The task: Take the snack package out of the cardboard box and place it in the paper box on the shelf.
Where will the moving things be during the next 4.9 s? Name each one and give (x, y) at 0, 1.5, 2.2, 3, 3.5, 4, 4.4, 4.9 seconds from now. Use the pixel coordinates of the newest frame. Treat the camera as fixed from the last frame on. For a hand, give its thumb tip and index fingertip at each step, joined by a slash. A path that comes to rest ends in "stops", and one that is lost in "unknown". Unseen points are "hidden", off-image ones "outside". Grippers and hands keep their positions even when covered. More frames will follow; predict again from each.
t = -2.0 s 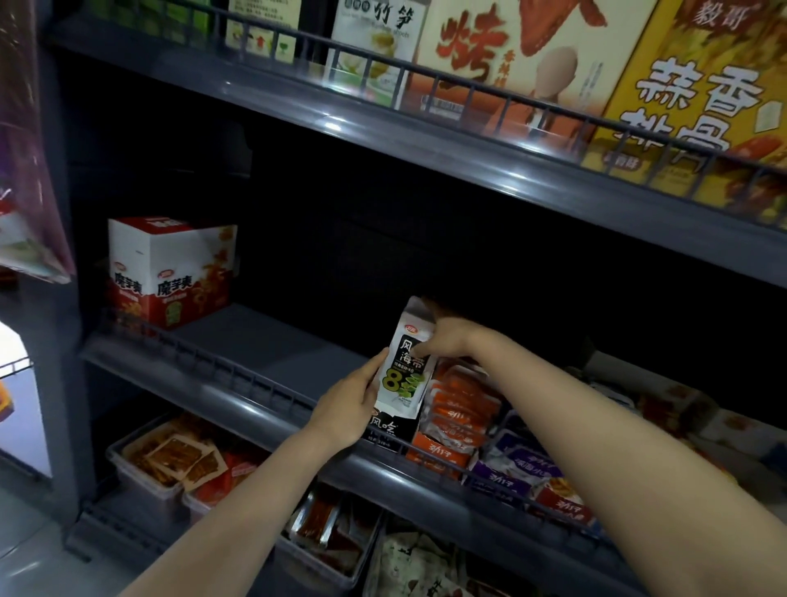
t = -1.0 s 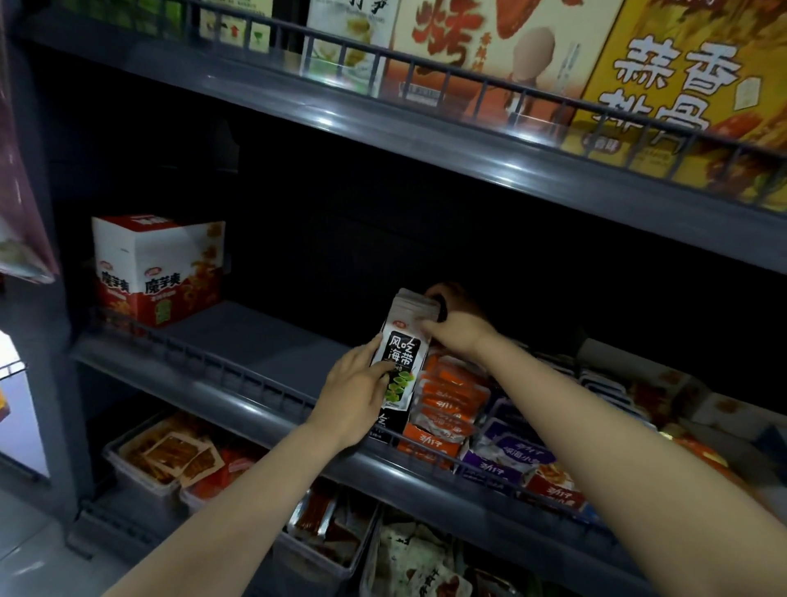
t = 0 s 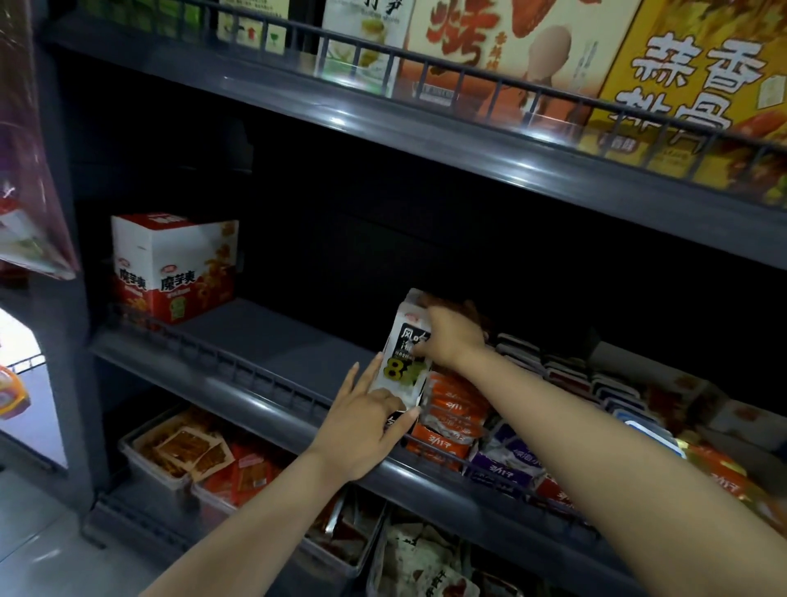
row of orange snack packets: (454, 409) (464, 392) (466, 390) (473, 391) (472, 396) (470, 400) (464, 399) (465, 393)
left hand: (419, 407)/(414, 401) (516, 450)/(440, 349) (508, 408)/(464, 348) (496, 369)/(461, 342) (458, 361)/(442, 342) (453, 367)/(451, 351) (451, 353)/(456, 361) (451, 322)/(460, 346)
right hand: (412, 345)/(418, 296) (460, 349)/(469, 352) (460, 349)/(464, 353) (503, 338)/(495, 356) (509, 338)/(489, 358) (506, 380)/(481, 368) (510, 336)/(496, 349) (495, 349)/(491, 368)

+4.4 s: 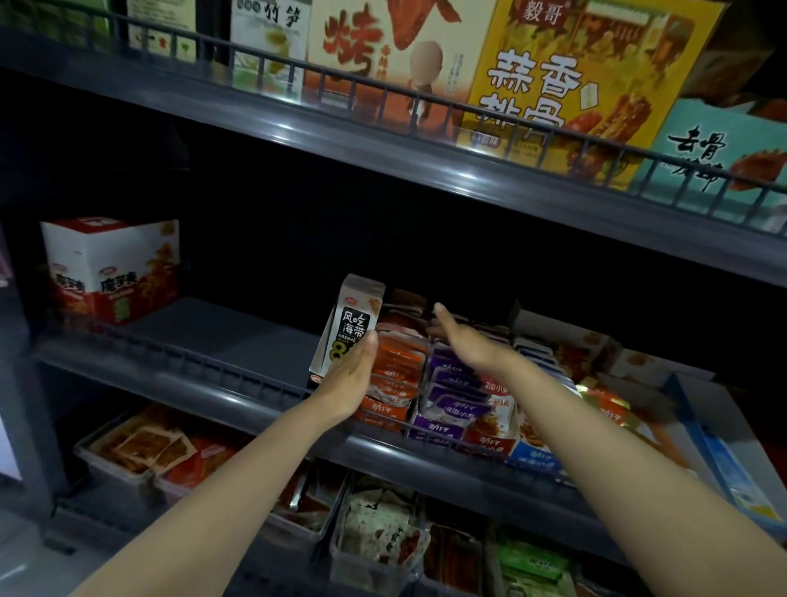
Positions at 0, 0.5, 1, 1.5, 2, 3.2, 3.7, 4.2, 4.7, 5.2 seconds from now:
row of red fish snack packets: (496, 414) (496, 414) (496, 414) (496, 414) (496, 414) (496, 414) (543, 392) (547, 398) (533, 397) (522, 395)
left hand: (377, 327)/(389, 336) (377, 301)/(394, 322) (376, 415)/(373, 386) (410, 428)/(389, 409) (403, 423)/(394, 402) (471, 392)/(443, 335) (503, 457)/(496, 412) (505, 462)/(482, 425) (517, 467)/(485, 438) (510, 470)/(476, 444)
right hand: (431, 309)/(426, 323) (423, 322)/(425, 341) (401, 371)/(400, 328) (392, 375)/(396, 326) (443, 393)/(467, 324) (486, 332)/(464, 336) (489, 395)/(497, 346) (488, 398)/(494, 348) (483, 392)/(495, 343) (480, 376)/(481, 333)

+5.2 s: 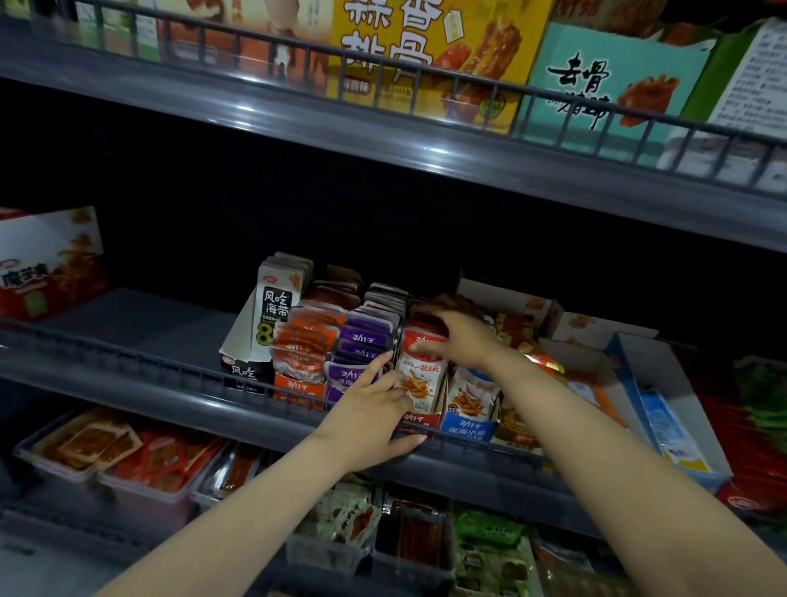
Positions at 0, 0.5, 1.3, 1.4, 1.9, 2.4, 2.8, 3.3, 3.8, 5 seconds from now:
gold fish snack packets: (521, 406) (521, 406) (521, 406) (521, 406) (521, 406) (521, 406) (521, 406) (543, 391) (538, 393) (532, 388)
left hand: (429, 441)/(404, 418) (439, 438)/(430, 408) (473, 440)/(461, 415) (473, 441)/(463, 414) (461, 399)/(457, 377) (445, 401)/(445, 355) (452, 397)/(449, 344) (522, 442)/(523, 401) (525, 449)/(519, 420) (522, 450)/(519, 422)
right hand: (411, 348)/(414, 305) (444, 325)/(452, 291) (468, 396)/(464, 329) (463, 391)/(465, 325) (460, 384)/(465, 323) (465, 367)/(469, 321) (469, 364)/(473, 321) (521, 406)/(532, 344) (521, 401)/(501, 335) (511, 407)/(515, 348)

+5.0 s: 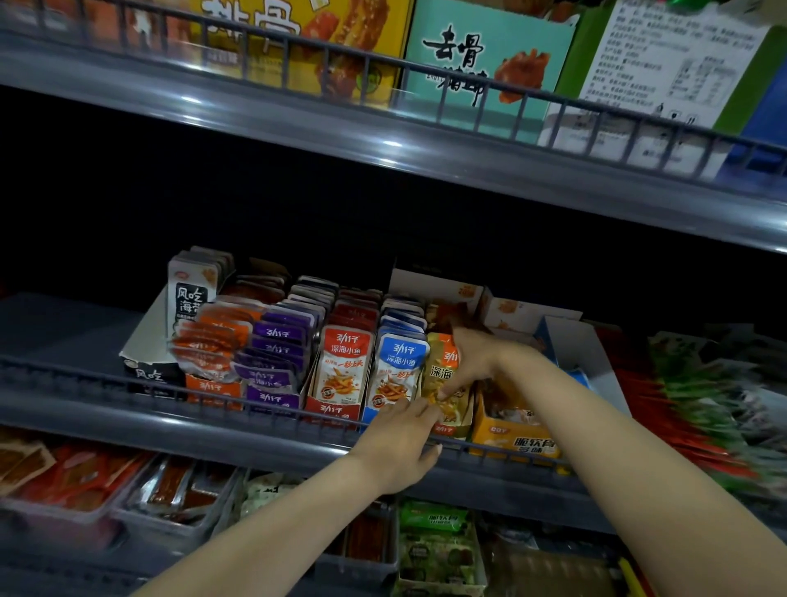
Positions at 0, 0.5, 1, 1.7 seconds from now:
left hand: (443, 437)/(443, 409) (447, 440)/(443, 412) (441, 408)/(432, 376) (436, 421)/(435, 361)
right hand: (437, 395)/(446, 336) (439, 395)/(444, 334) (442, 396)/(445, 322) (450, 374)/(477, 335)

